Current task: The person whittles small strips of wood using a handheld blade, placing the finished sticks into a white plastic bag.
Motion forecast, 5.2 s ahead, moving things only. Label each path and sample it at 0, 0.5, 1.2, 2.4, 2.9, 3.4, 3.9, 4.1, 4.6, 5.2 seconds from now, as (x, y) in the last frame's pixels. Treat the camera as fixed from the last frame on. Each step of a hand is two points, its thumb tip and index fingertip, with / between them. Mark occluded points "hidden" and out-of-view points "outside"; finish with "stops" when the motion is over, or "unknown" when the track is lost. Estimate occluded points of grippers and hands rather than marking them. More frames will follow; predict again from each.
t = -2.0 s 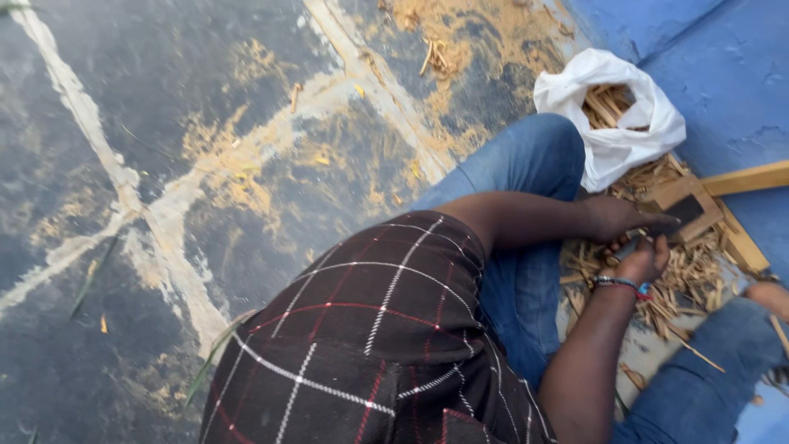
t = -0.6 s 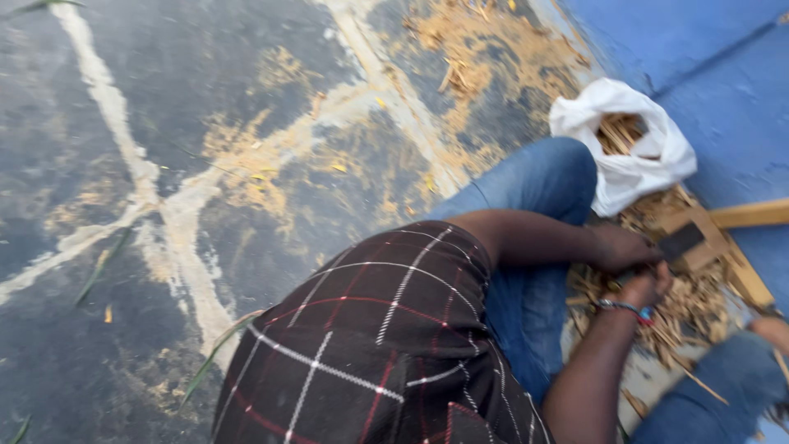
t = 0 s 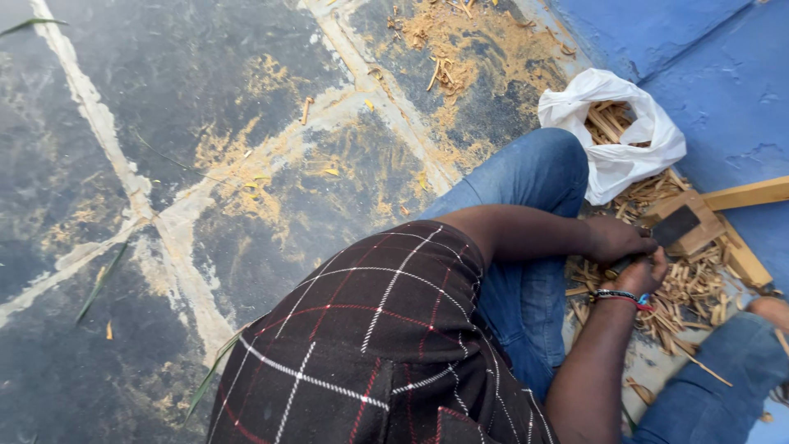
broad steel knife with grey handle: (653, 237) (649, 234) (652, 235) (643, 238) (642, 236) (642, 233) (651, 261) (659, 262) (674, 280) (686, 297)
small wood strip: hidden hidden hidden hidden hidden hidden hidden hidden (633, 244) (678, 239)
left hand: (632, 257)/(650, 250) (624, 259)/(651, 246) (625, 258)/(649, 246) (620, 258)/(645, 249) (615, 258)/(642, 248) (615, 257)/(641, 246) (618, 281)/(642, 273) (624, 253)/(629, 251) (636, 239)/(641, 250) (690, 235)/(693, 235)
right hand: (649, 243)/(660, 242) (639, 242)/(656, 240) (644, 240)/(656, 240) (638, 243)/(657, 240) (636, 242)/(654, 242) (634, 243)/(654, 242) (659, 264)/(655, 259) (637, 280)/(640, 277) (654, 288)/(667, 288) (667, 305)/(679, 305)

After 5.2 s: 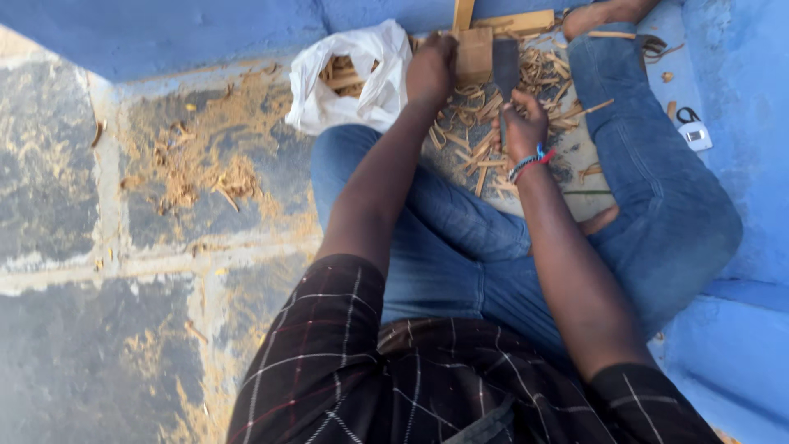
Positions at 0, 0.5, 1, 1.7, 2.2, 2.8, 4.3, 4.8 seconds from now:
broad steel knife with grey handle: (505, 86) (491, 84) (481, 95) (476, 89) (464, 55) (619, 56) (607, 86) (617, 98)
small wood strip: (454, 65) (464, 30) (464, 30) (463, 32) hidden hidden (349, 48) (372, 54)
left hand: (450, 58)/(452, 54) (463, 64)/(471, 45) (457, 75)/(468, 46) (459, 66)/(467, 42) (450, 65)/(451, 23) (469, 68)/(477, 53) (356, 53)/(358, 55) (369, 55)/(372, 59)
right hand: (505, 107)/(511, 94) (492, 109)/(499, 92) (488, 119)/(489, 101) (478, 105)/(479, 90) (471, 75)/(473, 58) (619, 71)/(596, 73) (591, 84)/(582, 92) (601, 97)/(587, 103)

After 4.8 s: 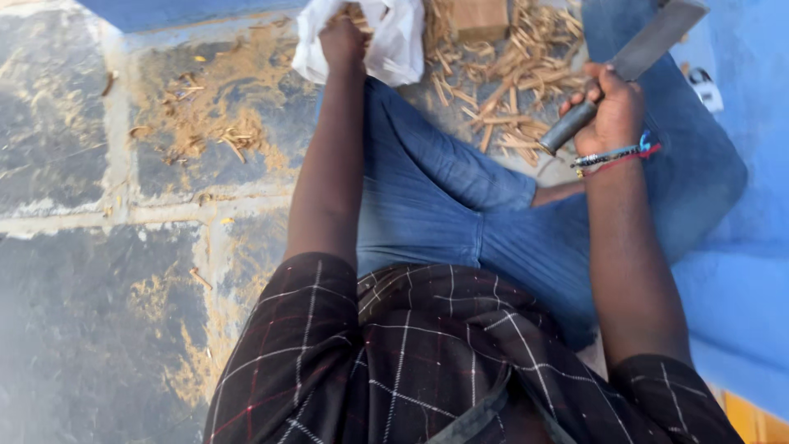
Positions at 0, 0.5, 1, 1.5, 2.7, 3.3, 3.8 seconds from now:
broad steel knife with grey handle: (626, 68) (631, 110) (650, 125) (693, 122) (641, 72) (635, 69) (625, 71)
left hand: (350, 19)/(354, 23) (411, 82)/(408, 62) (421, 80)/(422, 63) (419, 89)/(420, 80) (508, 86)/(521, 86) (511, 60)/(526, 45) (520, 88)/(536, 51)
right hand: (607, 67)/(591, 75) (623, 100)/(604, 105) (638, 118)/(622, 109) (680, 115)/(659, 106) (631, 78)/(606, 75) (621, 69)/(600, 70) (610, 76)/(591, 78)

